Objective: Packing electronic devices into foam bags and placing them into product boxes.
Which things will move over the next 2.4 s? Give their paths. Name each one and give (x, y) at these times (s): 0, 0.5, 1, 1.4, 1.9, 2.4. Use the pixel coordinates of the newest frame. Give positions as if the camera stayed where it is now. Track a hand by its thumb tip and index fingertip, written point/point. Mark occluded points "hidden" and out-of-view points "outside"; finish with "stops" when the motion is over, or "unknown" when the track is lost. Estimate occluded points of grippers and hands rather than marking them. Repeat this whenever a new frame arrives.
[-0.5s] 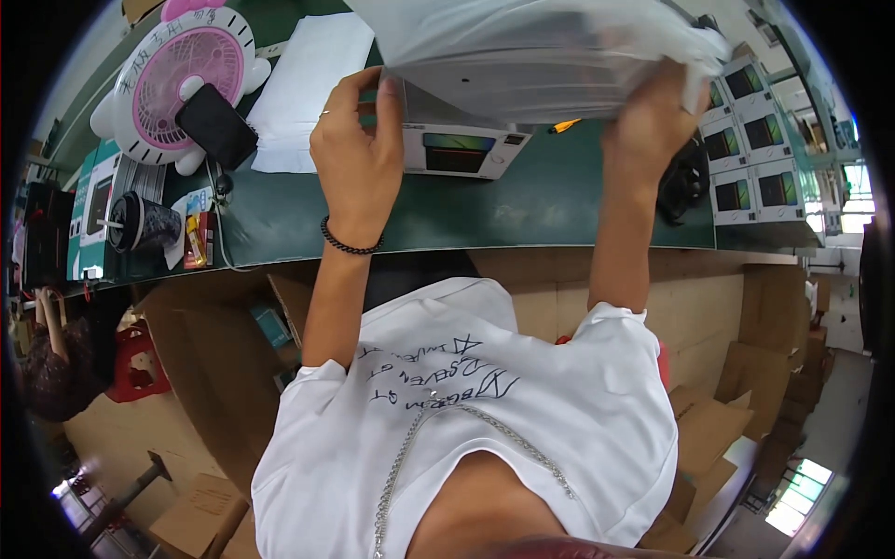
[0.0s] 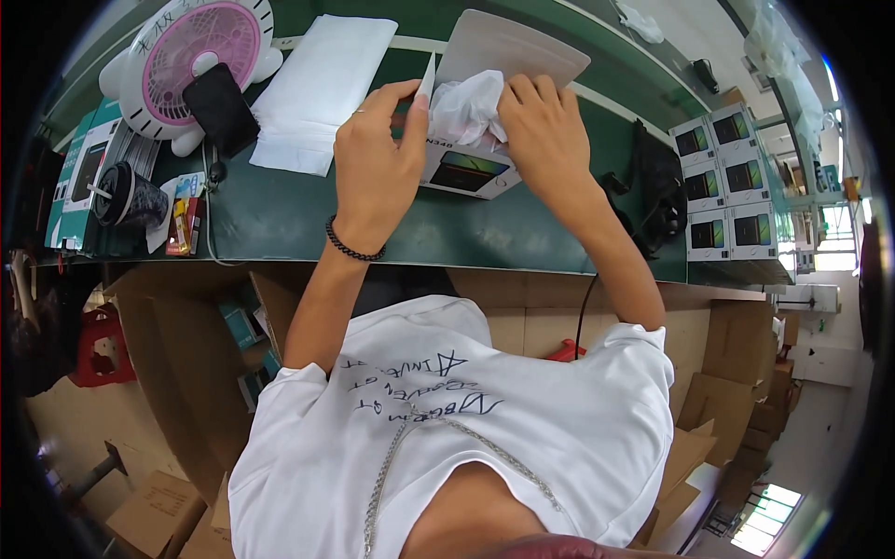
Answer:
device in white foam bag: (468, 112) (477, 117) (468, 107) (494, 123) (483, 127) (471, 116)
open white product box: (482, 140) (461, 127) (461, 127) (461, 127) (478, 132) (465, 129)
coiled black cable: hidden hidden hidden (545, 102) (575, 90) (440, 87)
left hand: (425, 104)/(418, 90) (458, 143)/(475, 114) (474, 153)/(487, 121) (481, 144)/(481, 118) (519, 182)/(501, 128) (521, 171)/(515, 122)
right hand: (513, 122)/(508, 95) (531, 131)/(508, 100) (504, 126)/(504, 108) (557, 90)/(566, 77) (560, 86)/(568, 80) (452, 88)/(450, 54)

